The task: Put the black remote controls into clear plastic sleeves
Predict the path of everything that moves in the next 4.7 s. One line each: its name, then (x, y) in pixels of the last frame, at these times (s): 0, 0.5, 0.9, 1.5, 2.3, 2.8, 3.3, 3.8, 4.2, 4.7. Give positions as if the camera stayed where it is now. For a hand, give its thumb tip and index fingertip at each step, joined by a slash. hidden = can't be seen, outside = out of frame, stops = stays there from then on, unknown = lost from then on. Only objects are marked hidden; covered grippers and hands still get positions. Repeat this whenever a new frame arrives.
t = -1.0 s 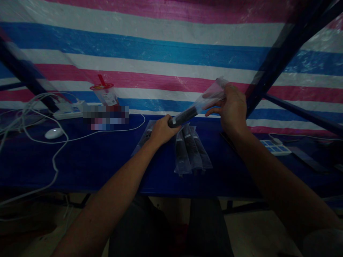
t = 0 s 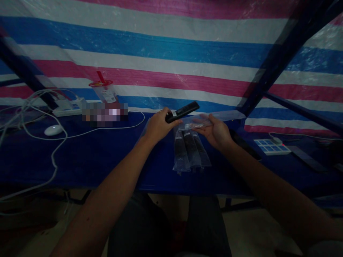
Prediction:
black remote control: (182, 112) (190, 124) (189, 127) (189, 126) (191, 124) stops
clear plastic sleeve: (213, 118) (210, 123) (212, 124) (216, 122) stops
black battery cover: hidden hidden hidden hidden (172, 120) (165, 117) (166, 117) (176, 125) (176, 124) hidden
left hand: (182, 121)/(172, 116) (187, 132)/(181, 126) (183, 126)/(179, 128) (181, 126)/(178, 125) (180, 121)/(180, 119) (172, 112)/(172, 122) (173, 112)/(173, 122) (183, 131)/(182, 122) (184, 131)/(184, 122) (176, 122)/(179, 124)
right hand: (209, 112)/(202, 115) (196, 120)/(196, 121) (198, 119)/(199, 120) (198, 120)/(200, 119) (203, 120)/(205, 119) stops

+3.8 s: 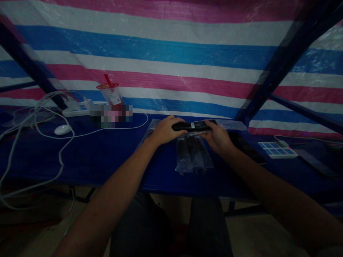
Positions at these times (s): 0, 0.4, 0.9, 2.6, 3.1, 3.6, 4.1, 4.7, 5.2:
black remote control: (194, 126) (194, 126) (194, 125) (173, 123) (186, 124) (201, 122) (211, 122) (209, 118) (205, 116)
clear plastic sleeve: (221, 125) (221, 126) (221, 125) (214, 123) (217, 123) (220, 120) (213, 122) (203, 119) (197, 118)
left hand: (186, 132)/(185, 124) (187, 132)/(187, 123) (179, 123)/(182, 126) (161, 118)/(162, 118) (173, 118)/(173, 121) (185, 118)/(183, 125) (180, 122)/(178, 124) (176, 117)/(177, 118) (161, 113)/(157, 113)
right hand: (205, 121)/(207, 120) (205, 120)/(207, 120) (205, 120)/(208, 119) (210, 117)/(207, 117) (199, 124)/(204, 117) (196, 126)/(201, 118) (191, 128)/(195, 123) (208, 116)/(211, 115) (206, 113)/(208, 113)

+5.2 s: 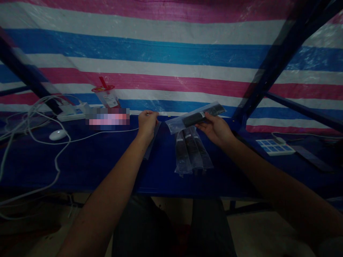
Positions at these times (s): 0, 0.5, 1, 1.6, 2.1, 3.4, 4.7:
black remote control: (203, 116) (166, 128) (154, 135) (153, 132) stops
clear plastic sleeve: (195, 118) (164, 132) (153, 139) (152, 135) stops
black remote control: (182, 148) (182, 148) (182, 148) (183, 147) (181, 148) (198, 119) (185, 113)
clear plastic sleeve: (182, 152) (182, 152) (182, 152) (183, 151) (180, 151) (196, 119) (198, 100)
left hand: (159, 114)/(155, 115) (174, 127)/(169, 114) (160, 132)/(154, 124) (180, 134)/(175, 132) (184, 139)/(179, 130) (187, 133)/(186, 121) (184, 126)/(178, 124)
right hand: (204, 113)/(206, 113) (168, 119)/(168, 117) (191, 126)/(187, 126) (193, 129)/(190, 130) (190, 133)/(187, 134) (214, 107)/(204, 111) (214, 72)/(204, 72)

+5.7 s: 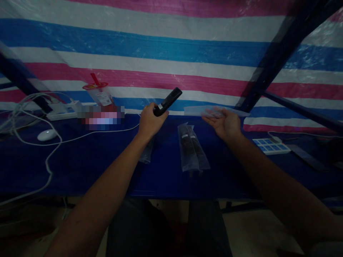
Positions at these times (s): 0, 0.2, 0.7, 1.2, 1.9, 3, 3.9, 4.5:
black remote control: (168, 102) (177, 109) (184, 121) (187, 123) (185, 125) (188, 123) stops
clear plastic sleeve: (216, 112) (210, 114) (204, 118) (208, 121) (209, 123) (213, 123) stops
black battery cover: hidden hidden hidden hidden hidden (170, 118) (164, 116) (173, 122)
left hand: (167, 113)/(160, 110) (177, 119)/(167, 115) (183, 130)/(174, 121) (180, 124)/(175, 123) (179, 122)/(175, 124) (177, 121)/(175, 119) (173, 112)/(170, 121) (180, 127)/(179, 122)
right hand: (223, 109)/(217, 107) (215, 111)/(207, 109) (205, 111)/(197, 116) (194, 121)/(196, 117) (193, 122)/(195, 120) (200, 120)/(200, 119) stops

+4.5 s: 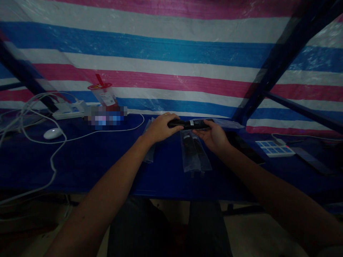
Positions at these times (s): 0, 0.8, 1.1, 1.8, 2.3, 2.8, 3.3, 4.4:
black remote control: (191, 125) (191, 125) (191, 124) (185, 120) (163, 114) (164, 116) (166, 118) (188, 121)
left hand: (182, 127)/(181, 122) (179, 121)/(182, 122) (177, 124)/(179, 123) (169, 119)/(171, 118) (147, 111)/(150, 112) unknown
right hand: (203, 121)/(203, 121) (201, 121)/(202, 120) (202, 121)/(203, 120) (211, 115)/(205, 116) (213, 115)/(209, 114) (213, 116)/(210, 114) (209, 119)/(207, 116) (194, 125)/(201, 117)

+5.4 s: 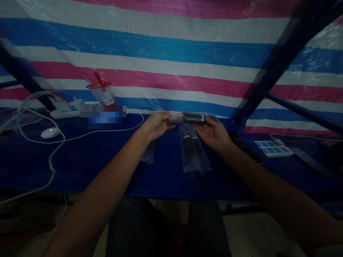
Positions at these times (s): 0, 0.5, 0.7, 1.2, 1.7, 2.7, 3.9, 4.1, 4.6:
black remote control: (197, 119) (187, 131) (182, 137) (161, 135) (155, 137) (156, 136) (156, 136) (156, 136) hidden
clear plastic sleeve: (193, 119) (183, 136) (179, 140) (160, 139) (154, 141) (155, 139) (155, 139) (155, 139) hidden
black remote in clear sleeve: (189, 148) (189, 148) (189, 148) (189, 148) (189, 148) (185, 147) (193, 127) (192, 127) (192, 124)
left hand: (172, 113)/(171, 115) (182, 122)/(178, 118) (188, 130)/(183, 120) (171, 129)/(172, 121) (162, 129)/(164, 125) (192, 145)/(190, 134) (191, 138)/(192, 114) (190, 139)/(193, 113) (182, 135)/(179, 126)
right hand: (204, 118)/(205, 117) (191, 124)/(191, 121) (187, 128)/(188, 124) (188, 128)/(189, 126) (193, 128)/(192, 129) (193, 130)/(191, 132) (204, 116)/(203, 120) (207, 113)/(204, 120) (217, 112)/(212, 118)

